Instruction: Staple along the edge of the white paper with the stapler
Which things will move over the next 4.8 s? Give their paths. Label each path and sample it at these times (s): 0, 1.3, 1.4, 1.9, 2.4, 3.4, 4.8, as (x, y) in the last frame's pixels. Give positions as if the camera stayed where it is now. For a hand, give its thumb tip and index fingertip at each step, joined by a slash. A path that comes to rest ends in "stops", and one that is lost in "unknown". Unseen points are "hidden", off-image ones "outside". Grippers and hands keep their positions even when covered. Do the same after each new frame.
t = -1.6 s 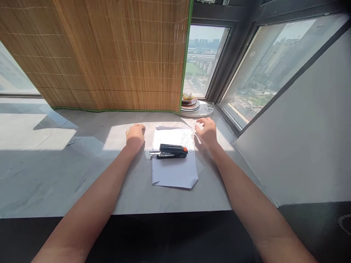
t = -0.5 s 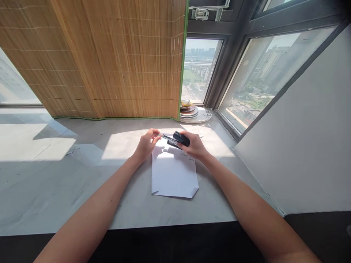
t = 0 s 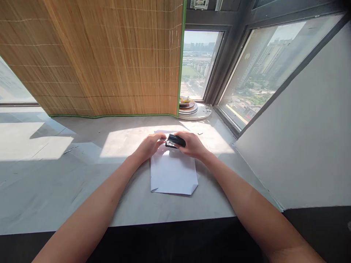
black stapler with orange button: (176, 141) (179, 148) (179, 147) (184, 142) (197, 137) (184, 148) (178, 150)
white paper sheets: (173, 164) (173, 164) (173, 164) (173, 164) (163, 163) (158, 164) (162, 165)
left hand: (163, 141)/(166, 141) (169, 148)/(168, 143) (169, 147)/(168, 143) (155, 140)/(155, 141) (150, 139)/(151, 138) (179, 160)/(181, 150) (179, 159)/(181, 153)
right hand: (177, 145)/(174, 140) (176, 152)/(173, 146) (176, 151)/(174, 144) (180, 146)/(179, 139) (194, 139)/(193, 134) (176, 137)/(185, 145) (174, 148)/(180, 150)

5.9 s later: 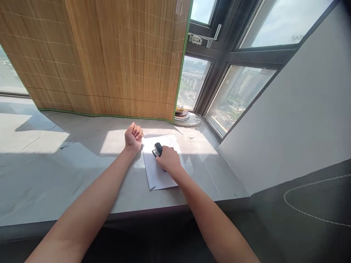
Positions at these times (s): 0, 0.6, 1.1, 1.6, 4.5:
black stapler with orange button: (159, 152) (148, 165) stops
white paper sheets: (162, 163) (195, 172) (154, 170) (148, 173) (173, 165)
left hand: (136, 122)/(132, 134) (136, 123)/(132, 135) (100, 121)/(111, 136) (115, 121)/(118, 137) unknown
right hand: (158, 159)/(160, 156) (188, 142)/(190, 139) (146, 140)/(151, 131) (144, 140)/(150, 130) (170, 138)/(173, 133)

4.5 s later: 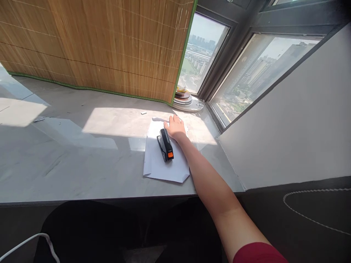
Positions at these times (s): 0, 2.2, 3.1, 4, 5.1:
right hand: (165, 122)/(170, 118) (175, 114)/(170, 109) (160, 145)/(158, 144) (164, 153)/(168, 147) (171, 154)/(173, 153)

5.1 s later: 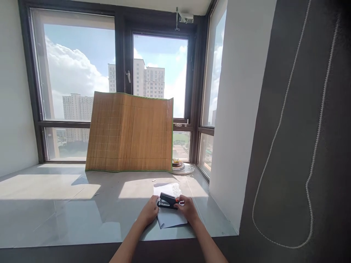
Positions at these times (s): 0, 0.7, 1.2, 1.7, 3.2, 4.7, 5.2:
black stapler with orange button: (168, 201) (168, 201) (163, 200) (155, 198) (174, 202) stops
left hand: (156, 208)/(161, 199) (155, 200)/(157, 195) (146, 190)/(149, 193) (149, 192)/(151, 194) (158, 200)/(155, 199) (152, 187)/(155, 186) (142, 197)/(144, 199)
right hand: (174, 204)/(176, 203) (174, 205)/(174, 198) (162, 202)/(162, 202) (153, 205)/(149, 203) (157, 205)/(153, 205) (193, 197)/(191, 198) (185, 194)/(185, 198)

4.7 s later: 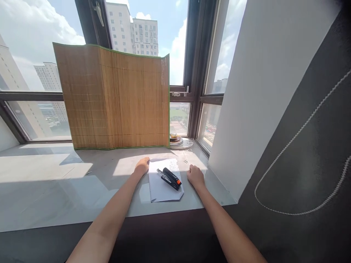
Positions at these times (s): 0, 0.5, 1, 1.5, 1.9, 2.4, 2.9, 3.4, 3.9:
left hand: (148, 164)/(151, 162) (138, 175)/(140, 176) (157, 177)/(159, 178) (158, 178)/(160, 179) (157, 178)/(160, 179) (157, 178)/(160, 180) (155, 176)/(157, 176) (155, 173)/(158, 172) (157, 177)/(160, 177)
right hand: (191, 171)/(189, 172) (183, 170)/(183, 173) (172, 183)/(168, 176) stops

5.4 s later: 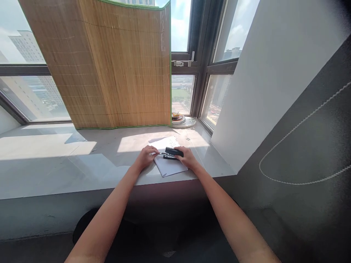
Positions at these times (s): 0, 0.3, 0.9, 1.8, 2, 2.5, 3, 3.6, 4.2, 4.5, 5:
black stapler with orange button: (173, 153) (176, 154) (179, 151) (183, 149) (182, 149) (181, 150) (181, 150) (180, 143) (186, 153) (191, 155) (191, 155)
white paper sheets: (168, 159) (168, 159) (168, 159) (164, 161) (164, 161) (165, 161) (165, 162) (164, 160) (187, 164) (191, 162) (169, 161)
left hand: (159, 154)/(160, 155) (164, 159)/(162, 159) (163, 155)/(164, 151) (172, 165)/(179, 155) (172, 165)/(179, 155) (173, 165)/(180, 155) (172, 165)/(180, 156) (158, 146)/(163, 147) (150, 147)/(152, 149) (150, 148)/(149, 151) (122, 152)/(125, 151)
right hand: (175, 156)/(172, 149) (177, 155)/(175, 149) (180, 150)/(179, 145) (184, 151)/(178, 145) (183, 149)/(177, 144) (183, 150)/(176, 145) (184, 150)/(176, 146) (179, 146)/(179, 136) (186, 156)/(185, 148) (194, 139)/(194, 134) (163, 144)/(163, 139)

